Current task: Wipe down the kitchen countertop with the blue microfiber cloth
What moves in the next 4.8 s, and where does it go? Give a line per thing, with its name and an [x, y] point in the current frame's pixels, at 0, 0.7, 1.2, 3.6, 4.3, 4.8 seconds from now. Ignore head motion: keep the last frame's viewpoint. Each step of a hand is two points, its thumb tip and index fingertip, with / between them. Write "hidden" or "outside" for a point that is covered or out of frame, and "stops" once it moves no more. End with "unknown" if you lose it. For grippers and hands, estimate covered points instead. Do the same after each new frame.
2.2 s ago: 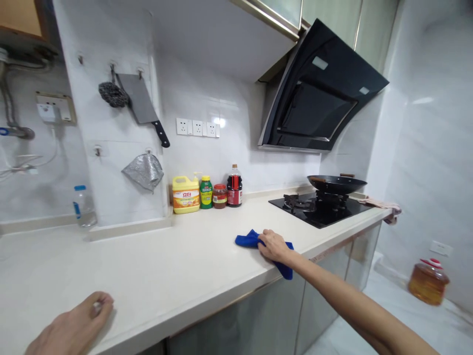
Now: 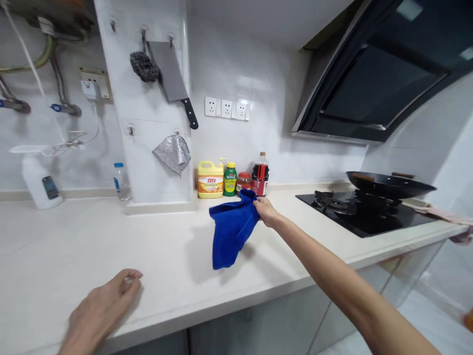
blue microfiber cloth: [233, 227] [239, 237] [255, 247] [333, 230] [279, 213] [233, 221]
left hand: [133, 277]/[137, 279] [231, 239]/[234, 232] [229, 241]/[232, 239] [205, 245]/[209, 233] [212, 242]/[211, 231] [231, 236]/[232, 243]
right hand: [253, 202]/[249, 205] [253, 246]/[247, 241] [280, 207]/[278, 219] [305, 217]/[309, 212] [254, 205]/[263, 201] [207, 234]/[205, 221]

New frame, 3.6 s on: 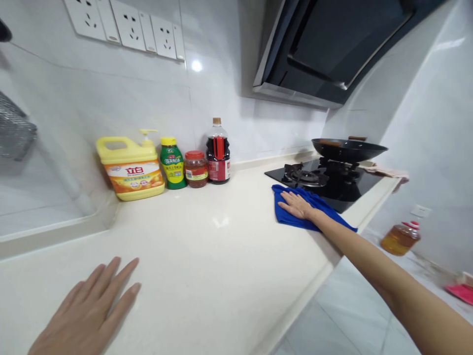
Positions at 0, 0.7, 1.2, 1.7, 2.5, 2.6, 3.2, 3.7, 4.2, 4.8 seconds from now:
blue microfiber cloth: [309, 213] [246, 203] [175, 240] [171, 233] [167, 222] [168, 228] [187, 329] [256, 298] outside outside
left hand: [121, 300]/[134, 270] [134, 294]/[136, 266] [140, 317]/[151, 321] outside [146, 321]/[136, 346] [144, 322]/[139, 340] [108, 301]/[115, 312] unknown
right hand: [278, 203]/[280, 194] [212, 199]/[224, 190] [120, 282]/[119, 253] unknown

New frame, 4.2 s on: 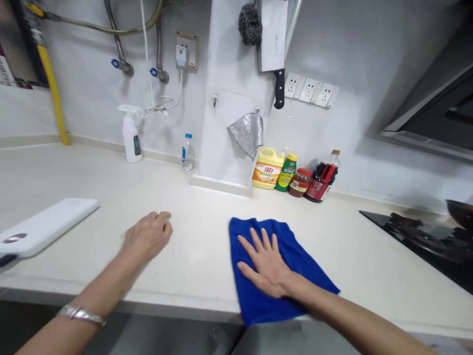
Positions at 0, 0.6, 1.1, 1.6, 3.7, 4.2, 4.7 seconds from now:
blue microfiber cloth: [275, 268] [196, 216] [251, 212] [341, 252] [437, 274] [404, 286] [340, 247]
left hand: [166, 222]/[169, 218] [153, 213]/[150, 205] [153, 214]/[153, 214] [162, 218]/[156, 215] unknown
right hand: [237, 267]/[239, 238] [160, 213]/[172, 199] [228, 206]/[232, 198] [311, 236]/[311, 226] [403, 254]/[397, 244] [371, 271]/[366, 251] [321, 227]/[314, 215]

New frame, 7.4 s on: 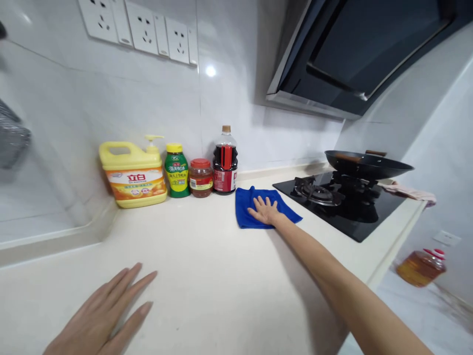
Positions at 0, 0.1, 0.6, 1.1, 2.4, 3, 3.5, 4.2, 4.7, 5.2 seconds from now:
blue microfiber cloth: [263, 208] [256, 212] [211, 269] [194, 314] [207, 315] [190, 331] [206, 293] [208, 314] [267, 242] [290, 215]
left hand: [139, 313]/[150, 276] [143, 309]/[150, 275] [160, 334]/[177, 289] [153, 325]/[164, 278] [137, 328]/[164, 293] [135, 341]/[149, 316] [140, 327]/[156, 283] [131, 302]/[142, 270] [129, 297]/[136, 267] [121, 309]/[130, 269]
right hand: [247, 209]/[254, 199] [237, 214]/[244, 203] [180, 286]/[197, 248] [206, 263]/[209, 248] outside [223, 309]/[217, 268] [245, 282]/[253, 264] [212, 325]/[213, 277] [240, 246]/[242, 227] [267, 209]/[269, 201]

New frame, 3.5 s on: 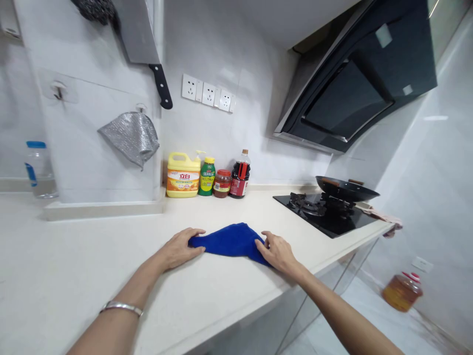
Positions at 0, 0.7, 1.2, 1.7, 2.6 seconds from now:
blue microfiber cloth: [234, 243] [237, 248] [269, 227] [285, 217] [218, 229]
left hand: [203, 247]/[205, 233] [196, 237]/[194, 228] [186, 243]/[184, 231] [176, 253]/[179, 233] [188, 228]/[179, 218]
right hand: [256, 240]/[260, 235] [241, 250]/[238, 233] [251, 225]/[252, 217] [268, 211]/[270, 206] [189, 239]/[195, 222]

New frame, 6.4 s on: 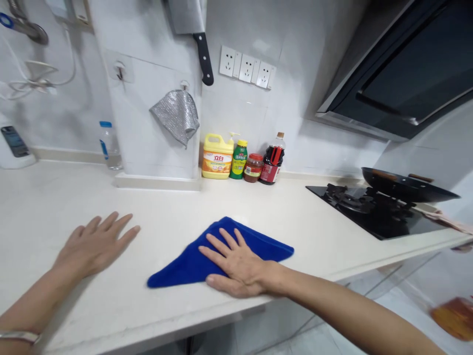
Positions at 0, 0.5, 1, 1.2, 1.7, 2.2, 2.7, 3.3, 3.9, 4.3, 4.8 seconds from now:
blue microfiber cloth: [222, 253] [188, 206] [257, 205] [284, 206] [270, 201] [244, 204] [226, 235] [217, 237] [174, 238] [132, 224] [70, 218]
left hand: [133, 230]/[128, 215] [122, 231]/[121, 219] [120, 228]/[124, 215] [118, 229]/[122, 216] [117, 230]/[121, 218] [121, 228]/[125, 215] [152, 218]/[155, 210] [171, 242]/[165, 224] [205, 236]/[194, 220] [171, 217]/[158, 207] [122, 205]/[108, 197]
right hand: [207, 285]/[200, 247] [166, 215]/[167, 205] [241, 207]/[239, 199] [264, 203]/[264, 196] [248, 191]/[255, 187] [219, 203]/[226, 193] [186, 250]/[196, 225] [283, 204]/[268, 210] [274, 210]/[268, 214] [265, 221]/[260, 220] [267, 214]/[263, 217]

